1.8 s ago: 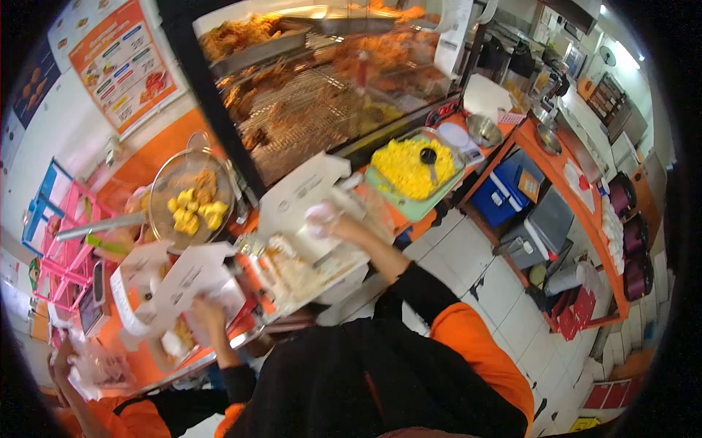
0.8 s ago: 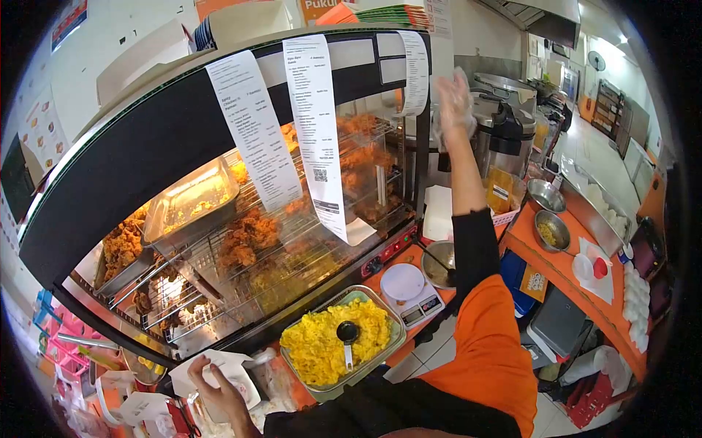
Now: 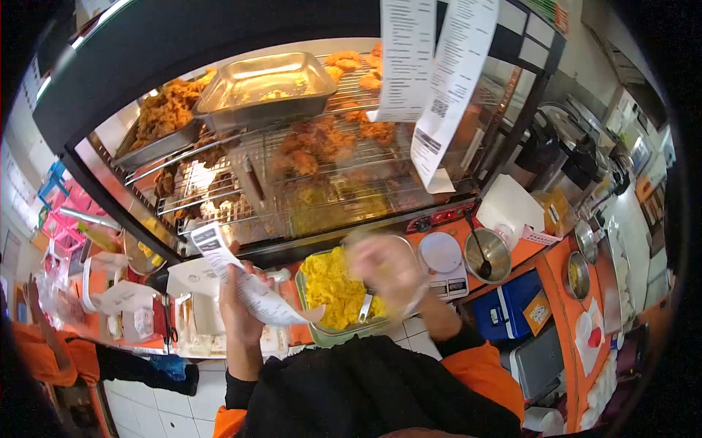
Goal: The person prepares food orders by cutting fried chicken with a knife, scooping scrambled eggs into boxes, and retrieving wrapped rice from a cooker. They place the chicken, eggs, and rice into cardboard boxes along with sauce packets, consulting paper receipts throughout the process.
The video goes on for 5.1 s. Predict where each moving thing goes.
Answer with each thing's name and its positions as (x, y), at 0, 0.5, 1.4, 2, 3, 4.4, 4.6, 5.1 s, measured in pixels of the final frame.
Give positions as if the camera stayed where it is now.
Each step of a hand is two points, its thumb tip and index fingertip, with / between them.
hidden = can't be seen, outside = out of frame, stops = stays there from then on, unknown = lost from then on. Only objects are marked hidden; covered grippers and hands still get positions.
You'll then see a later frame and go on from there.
long paper order receipt: (246, 284) (219, 297) (225, 302) (224, 299) (193, 333) (132, 332) (149, 324) (153, 325)
dark-sided cardboard meal box: (203, 298) (203, 298) (203, 298) (203, 298) (203, 298) (203, 298) (206, 297) (166, 297)
paper-wrapped rice ball: (230, 303) (230, 303) (230, 303) (230, 303) (230, 303) (230, 303) (230, 303) (180, 303)
orange fried chicken piece: hidden hidden hidden (489, 156) (357, 302) (149, 313) stops
left hand: (228, 267)/(235, 244) (173, 287)/(213, 263) (179, 289)/(209, 259) (180, 283)/(207, 258) (157, 326)/(172, 303) (134, 336)/(139, 333) (150, 335)/(154, 331) (157, 336)/(159, 331)
right hand: (361, 267)/(358, 253) (483, 115)/(485, 107) (486, 122)/(487, 116) (492, 154)/(498, 144) (349, 295)/(347, 283) (261, 302)/(275, 297) (259, 300)/(273, 290) (191, 293)/(200, 286)

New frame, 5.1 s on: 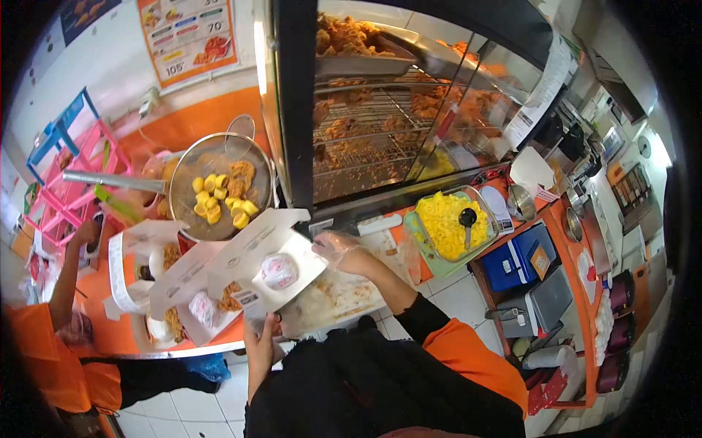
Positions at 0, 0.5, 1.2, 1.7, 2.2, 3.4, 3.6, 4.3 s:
long paper order receipt: (252, 307) (243, 323) (345, 289) (297, 355) (176, 408) (155, 384) (152, 377) (198, 314)
flat breaded chicken fillet: hidden hidden hidden hidden hidden (166, 165) (163, 159) (325, 243)
left hand: (269, 317)/(264, 311) (266, 313)/(252, 314) (358, 273)/(345, 273) (290, 345)/(279, 341) (168, 404)/(163, 392) (146, 378)/(150, 371) (143, 372)/(147, 365) (215, 310)/(220, 303)
right hand: (315, 249)/(320, 240) (560, 136)/(561, 134) (541, 98)/(537, 94) (538, 136)/(530, 123) (138, 180)/(147, 169) (170, 168)/(169, 157) (162, 153)/(162, 146) (328, 236)/(328, 212)

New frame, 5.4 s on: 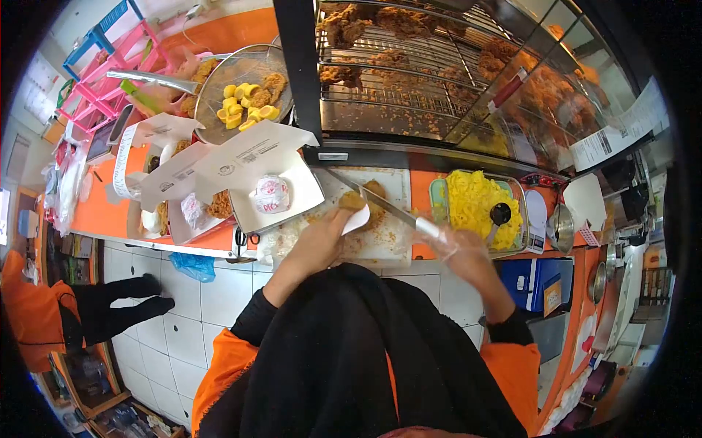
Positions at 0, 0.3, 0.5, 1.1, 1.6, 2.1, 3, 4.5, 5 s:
long paper order receipt: (355, 221) (375, 222) (377, 220) (392, 230) (395, 222) (367, 235) (357, 235) (246, 263) (214, 247)
flat breaded chicken fillet: (362, 200) (362, 197) (361, 198) (359, 207) (359, 205) (368, 199) (364, 200) (347, 209) (338, 201)
large white-handled knife: (393, 209) (388, 221) (387, 222) (400, 230) (406, 238) (405, 254) (379, 253) (381, 175) (381, 175)
left hand: (341, 238)/(349, 212) (363, 223)/(375, 195) (360, 223)/(371, 196) (383, 230)/(390, 201) (377, 227)/(387, 198) (353, 240)/(370, 207) (343, 250)/(358, 216) (251, 258)/(255, 238) (210, 237)/(222, 221)
right hand: (426, 241)/(443, 235) (409, 258)/(423, 254) (405, 256)/(421, 252) (416, 264)/(432, 266) (414, 270)/(430, 263) (406, 276)/(411, 271) (388, 271)/(385, 263) (345, 238)/(361, 185) (334, 219)/(339, 184)

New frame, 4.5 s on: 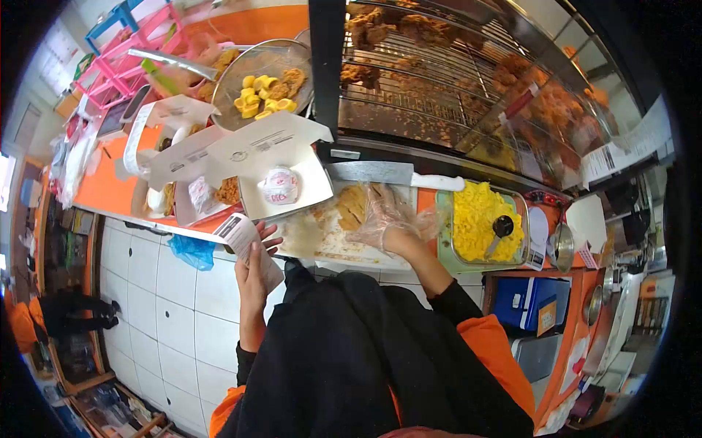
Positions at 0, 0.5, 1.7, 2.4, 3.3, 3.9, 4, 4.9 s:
long paper order receipt: (250, 247) (219, 230) (152, 233) (150, 228) (134, 193) (157, 171) (147, 165) (99, 190)
dark-sided cardboard meal box: (279, 170) (279, 170) (279, 170) (279, 170) (279, 170) (309, 196) (310, 196) (220, 178)
paper-wrapped rice ball: (280, 186) (280, 186) (280, 186) (280, 186) (280, 186) (295, 212) (297, 210) (219, 190)
red cardboard meal box: (202, 181) (202, 181) (202, 181) (202, 181) (202, 181) (190, 172) (181, 164) (170, 125)
orange fried chicken piece: (228, 192) (228, 192) (228, 192) (228, 192) (228, 192) (209, 180) (197, 170) (175, 136)
flat breaded chicken fillet: (354, 207) (346, 199) (299, 181) (299, 181) (309, 192) (316, 199) (318, 198) (227, 188)
red meal box with unwrapped rice: (156, 197) (156, 197) (156, 197) (163, 194) (113, 174) stops
red meal box with rice and dark sauce: (172, 126) (172, 126) (172, 126) (163, 132) (126, 135) stops
left hand: (256, 242)/(262, 224) (217, 219)/(230, 205) (153, 217)/(154, 211) (139, 217)/(133, 219) (139, 200)/(141, 196) (165, 175)/(164, 174) (157, 167)/(155, 168) (86, 177)/(106, 161)
right hand: (350, 235)/(370, 184) (340, 216)/(349, 182) (316, 172)/(326, 157) (168, 109)/(175, 102) (122, 118)/(130, 102) (354, 174)/(357, 173) (333, 186)/(345, 181) (238, 182)/(247, 169)

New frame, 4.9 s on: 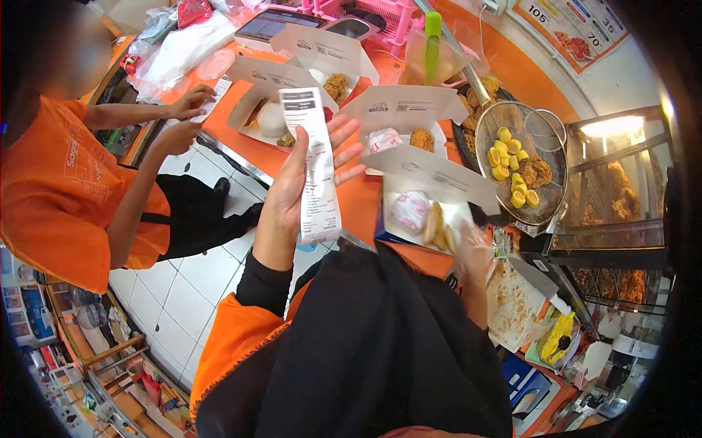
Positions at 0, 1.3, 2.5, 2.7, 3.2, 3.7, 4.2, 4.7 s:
long paper order receipt: (313, 164) (410, 173) (541, 354) (537, 353) (539, 352) (540, 353) (517, 308) (327, 276)
dark-sided cardboard meal box: (426, 206) (411, 193) stops
paper-wrapped rice ball: (410, 211) hidden (379, 195) stops
flat breaded chicken fillet: (439, 228) (409, 204) stops
black scoop with metal handle: hidden hidden (572, 345) (568, 350) (564, 350) (567, 341) (571, 318) (388, 173)
scoopful of scrambled egg: hidden hidden hidden hidden hidden (556, 338) (563, 305) (368, 186)
left hand: (296, 126)/(342, 119) (401, 122)/(432, 128) (553, 351)/(551, 351) (548, 348)/(546, 350) (548, 349)/(543, 352) (549, 350)/(546, 354) (529, 300)/(535, 291) (329, 266)/(337, 245)
right hand: (456, 233)/(466, 222) (411, 229)/(414, 226) (560, 348)/(566, 344) (560, 354)/(570, 349) (555, 349)/(556, 351) (560, 339)/(563, 340) (568, 309)/(559, 312) (393, 209)/(403, 160)

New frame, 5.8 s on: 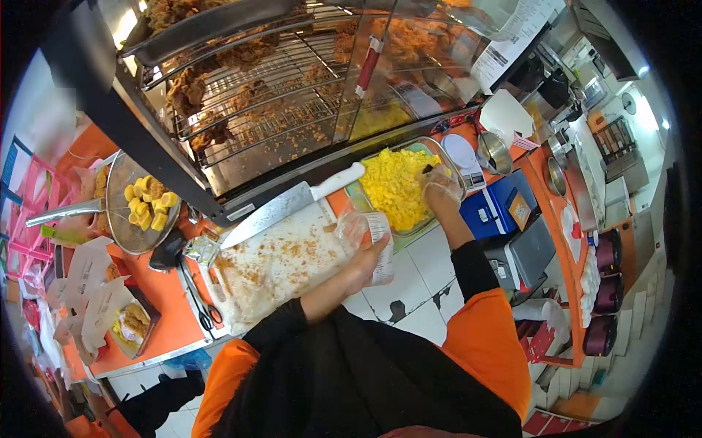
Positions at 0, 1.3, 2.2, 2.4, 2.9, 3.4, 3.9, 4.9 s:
long paper order receipt: (378, 243) (102, 348) (67, 313) (75, 301) stops
black scoop with metal handle: (429, 172) (155, 235) (176, 205) (343, 178) (395, 150) hidden hidden (439, 163)
scoopful of scrambled egg: hidden (157, 242) hidden hidden hidden (105, 294) (105, 294) hidden
left hand: (385, 235)/(390, 236) (106, 340)/(97, 330) (60, 302)/(56, 294) (62, 280)/(58, 274) (60, 291)/(58, 291) (62, 345)/(62, 342) (54, 335)/(66, 332) (337, 243)/(351, 246)
right hand: (429, 180)/(435, 172) (127, 267)/(130, 266) (140, 243)/(136, 210) (309, 195)/(330, 171) (384, 158)/(399, 143) (421, 192)/(439, 179) (448, 248)/(458, 232) (609, 70)/(610, 62)

